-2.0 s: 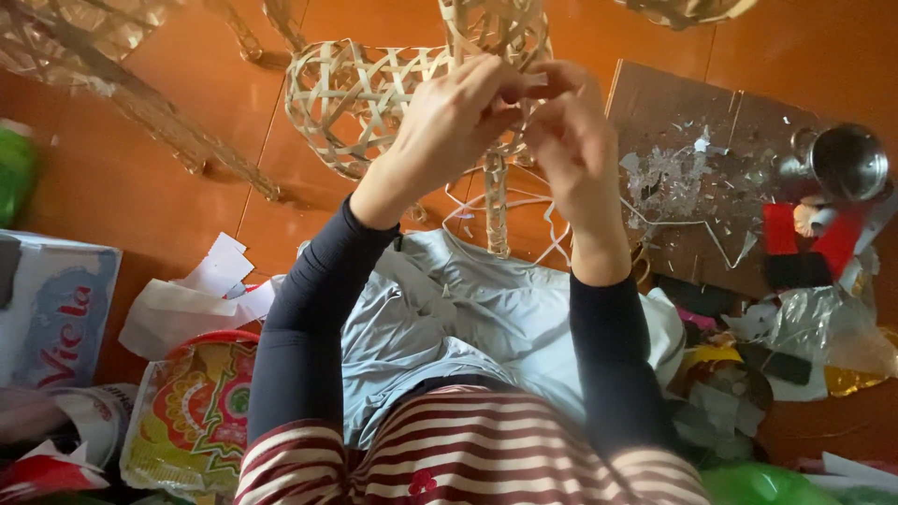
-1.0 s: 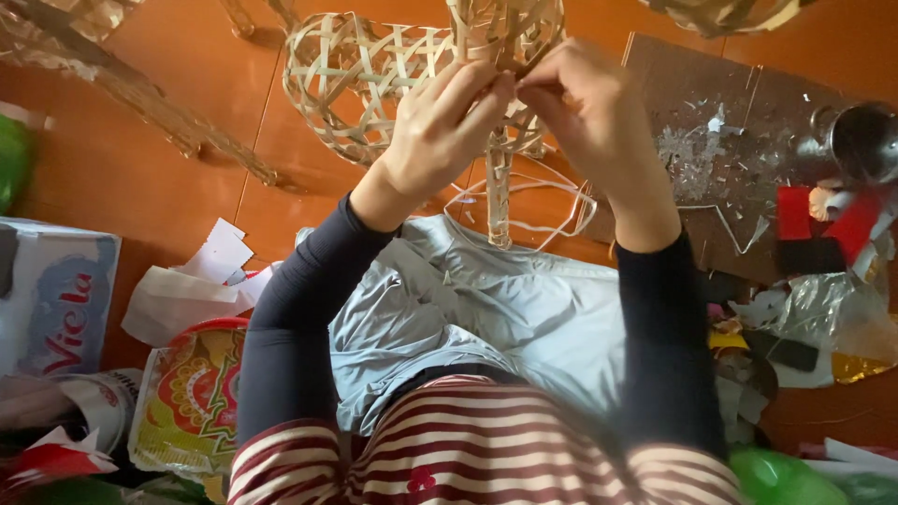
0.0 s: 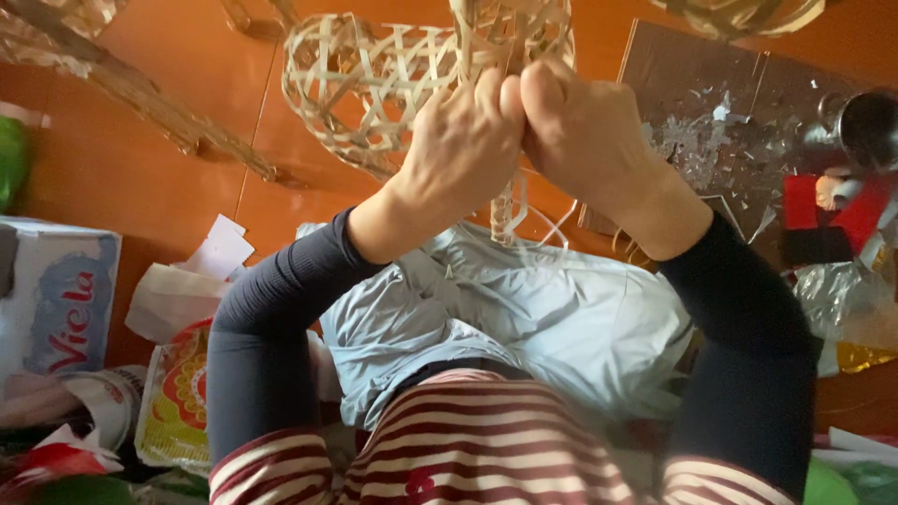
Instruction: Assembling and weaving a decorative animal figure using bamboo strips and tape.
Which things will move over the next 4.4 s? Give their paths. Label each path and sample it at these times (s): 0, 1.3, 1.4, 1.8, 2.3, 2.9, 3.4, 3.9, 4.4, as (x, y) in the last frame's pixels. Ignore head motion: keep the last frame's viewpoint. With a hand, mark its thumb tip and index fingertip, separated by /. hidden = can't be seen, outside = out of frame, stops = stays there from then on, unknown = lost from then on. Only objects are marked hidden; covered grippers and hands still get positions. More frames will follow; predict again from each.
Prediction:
woven bamboo animal figure: (438, 67) (463, 47) (463, 45) (456, 51) (467, 68) (445, 50) (408, 66) stops
gold-handled scissors: (630, 248) (630, 248) (630, 248) (630, 248) (630, 248) (663, 202) (624, 216) (544, 228) (491, 168)
thin white tying strip: (516, 210) (614, 164) (615, 171) (642, 222) (500, 126) (428, 110) (442, 121) (453, 134) (450, 138)
left hand: (507, 114)/(502, 106) (499, 97)/(505, 58) (498, 97)/(504, 62) (494, 127)/(497, 96) (492, 128)/(488, 128) (444, 117)/(438, 116) (437, 134)/(428, 127) (443, 152)/(443, 137) (448, 153)/(446, 140)
right hand: (515, 104)/(538, 94) (512, 98)/(520, 80) (511, 101)/(518, 83) (520, 96)/(514, 87) (494, 164)/(493, 145) (633, 199)/(652, 188) (608, 220)/(629, 212) (545, 279)/(516, 243) (505, 194)/(488, 171)

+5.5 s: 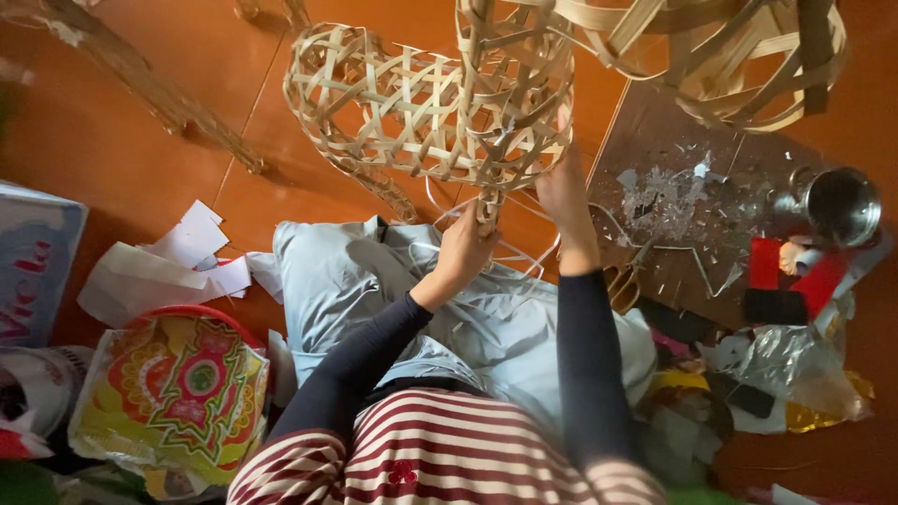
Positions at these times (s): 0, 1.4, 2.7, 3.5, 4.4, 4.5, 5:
woven bamboo animal figure: (470, 105) (521, 54) (530, 85) (538, 117) (436, 92) (426, 78) (446, 70)
thin white tying strip: (428, 252) hidden hidden hidden hidden hidden (441, 277)
left hand: (499, 234)/(486, 203) (461, 120)/(428, 51) (495, 141)/(468, 51) (463, 163)/(465, 134) (454, 136)/(437, 107) (458, 140)/(438, 114) (491, 183)/(480, 156)
right hand: (532, 153)/(556, 118) (519, 143)/(540, 103) (676, 81)/(679, 70) (533, 182)/(535, 167) (403, 272)/(400, 259) (401, 276)/(397, 267) (449, 291)/(448, 291)

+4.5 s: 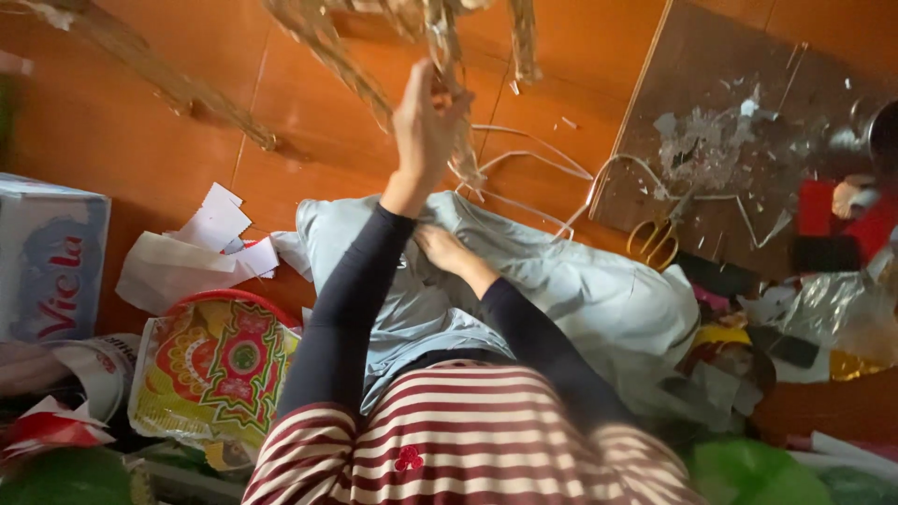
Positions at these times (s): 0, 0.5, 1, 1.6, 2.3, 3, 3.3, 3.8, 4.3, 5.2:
woven bamboo animal figure: (428, 21) (451, 9) (453, 14) (453, 14) (451, 25) (459, 29) (464, 22) (472, 21) (465, 30) (473, 37)
thin white tying strip: hidden (458, 243) (527, 201) (515, 193) (528, 136) (542, 81) (541, 61) (568, 159) (576, 136) (502, 164)
left hand: (469, 92)/(445, 64) (509, 140)/(495, 109) (474, 209)/(476, 201) (497, 172)/(493, 165) (505, 47)/(511, 43) (500, 59)/(513, 61) (508, 58)/(519, 54) (508, 54)/(499, 52) (499, 83)/(498, 73) (528, 122)/(533, 105)
right hand: (417, 242)/(413, 233) (468, 258)/(466, 257) (577, 189)/(583, 174) (519, 208)/(516, 197) (550, 154)/(553, 156) (559, 78)/(567, 65) (555, 66)/(548, 52) (544, 79)/(521, 51) (546, 83)/(527, 25) (556, 105)/(552, 76)

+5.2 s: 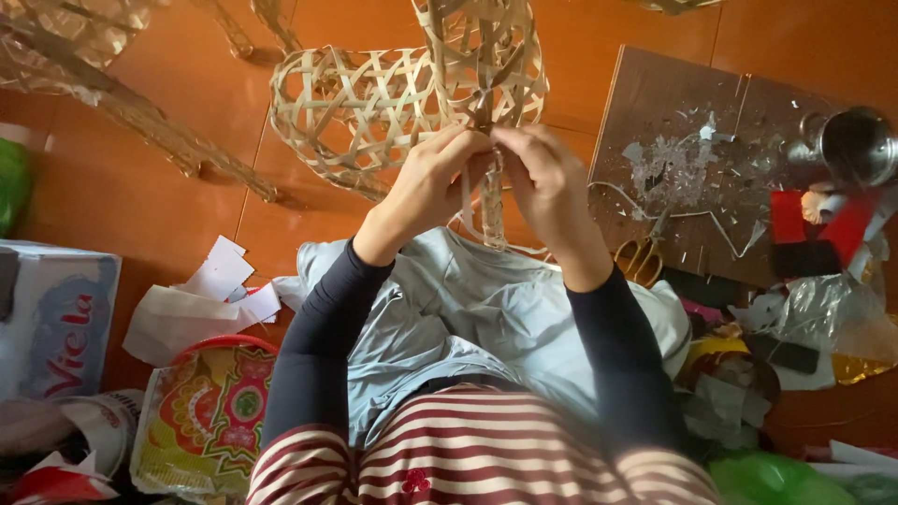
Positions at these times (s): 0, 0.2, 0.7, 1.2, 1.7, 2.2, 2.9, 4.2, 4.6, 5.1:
woven bamboo animal figure: (435, 95) (436, 94) (437, 102) (435, 107) (446, 107) (442, 110) (434, 107) (438, 107) (413, 100) (413, 106)
thin white tying strip: (467, 196) (450, 208) (468, 186) (443, 211) (478, 193) (505, 196) (489, 182) (481, 165) (456, 153) (443, 154)
left hand: (486, 160)/(488, 145) (479, 162)/(475, 154) (473, 158)/(475, 143) (474, 176)/(476, 169) (481, 174)/(477, 167) (487, 171)/(491, 154) (479, 151)/(485, 132) (479, 173)/(474, 170) (453, 173)/(453, 166) (428, 161)/(421, 154)
right hand: (508, 144)/(499, 120) (495, 164)/(498, 157) (490, 159)/(488, 142) (511, 151)/(520, 156) (494, 176)/(505, 162) (493, 189)/(501, 179) (485, 166)/(491, 151) (490, 192)/(492, 188) (601, 205)/(606, 197) (634, 231)/(651, 231)

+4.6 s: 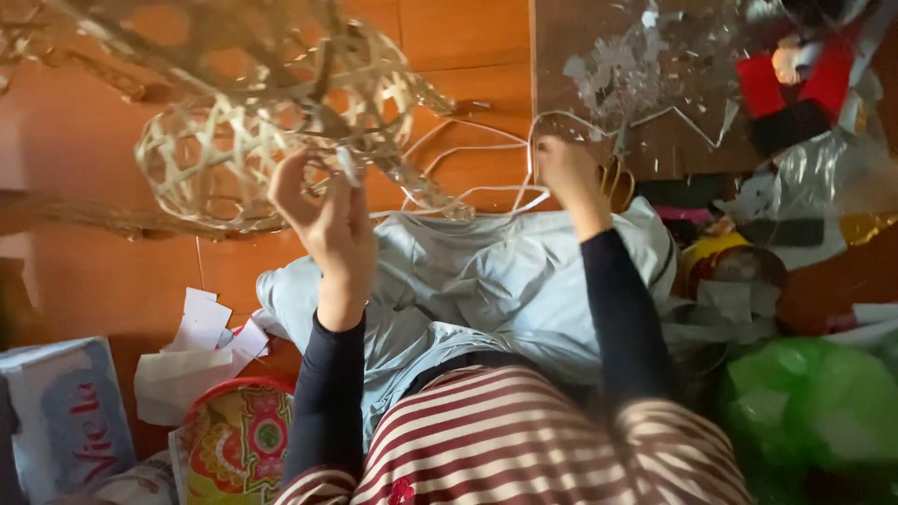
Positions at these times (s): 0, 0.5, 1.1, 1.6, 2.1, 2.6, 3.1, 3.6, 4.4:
woven bamboo animal figure: (288, 119) (292, 124) (293, 112) (298, 106) (291, 105) (291, 105) (308, 103) (306, 98) (314, 105)
gold-handled scissors: (616, 171) (603, 172) (376, 251) (419, 222) (594, 164) (583, 191) stops
thin white tying strip: (348, 166) (335, 170) (345, 180) (336, 188) (359, 215) (420, 227) (411, 228) (411, 221) (424, 218)
left hand: (353, 187)/(349, 180) (322, 183)/(311, 177) (334, 196)/(324, 192) (338, 195)/(329, 193) (351, 213)/(346, 212) (403, 226)/(398, 215) (375, 153)/(378, 162) (377, 143)/(392, 175) (377, 152)/(390, 178)
right hand: (539, 153)/(543, 144) (584, 167)/(601, 161) (459, 260)/(411, 236) (457, 234)/(428, 213) (578, 172)/(589, 157) (435, 241)/(433, 225) (426, 227)/(428, 223) (423, 218)/(425, 211) (436, 200)/(446, 201)

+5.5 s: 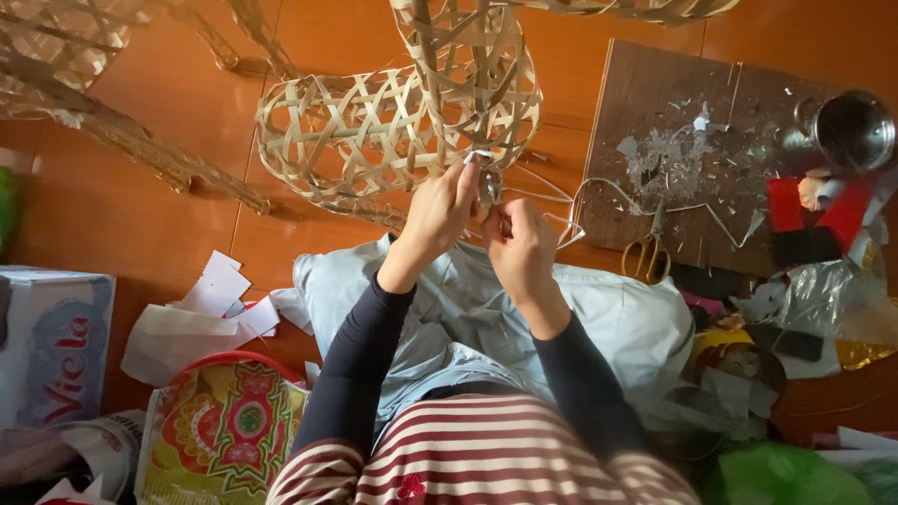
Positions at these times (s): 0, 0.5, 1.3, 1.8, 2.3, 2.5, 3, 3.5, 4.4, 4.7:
thin white tying strip: (488, 196) (488, 199) (490, 195) (486, 185) (481, 180) (481, 180) (485, 184) (481, 177) (476, 172) (479, 169)
left hand: (472, 167)/(472, 191) (476, 169)/(471, 186) (483, 184)/(462, 186) (479, 186)/(461, 186) (477, 185)/(471, 192) (476, 184)/(474, 191) (474, 186)/(477, 167) (460, 176)/(470, 177) (457, 168)/(473, 175) (457, 170)/(473, 167)
right hand: (493, 210)/(503, 214) (487, 207)/(498, 216) (487, 204)/(498, 212) (491, 197)/(495, 194) (488, 189)/(497, 190) (487, 186)/(496, 186) (487, 183)/(503, 157) (483, 187)/(495, 145) (487, 181)/(493, 153) (484, 181)/(474, 170)

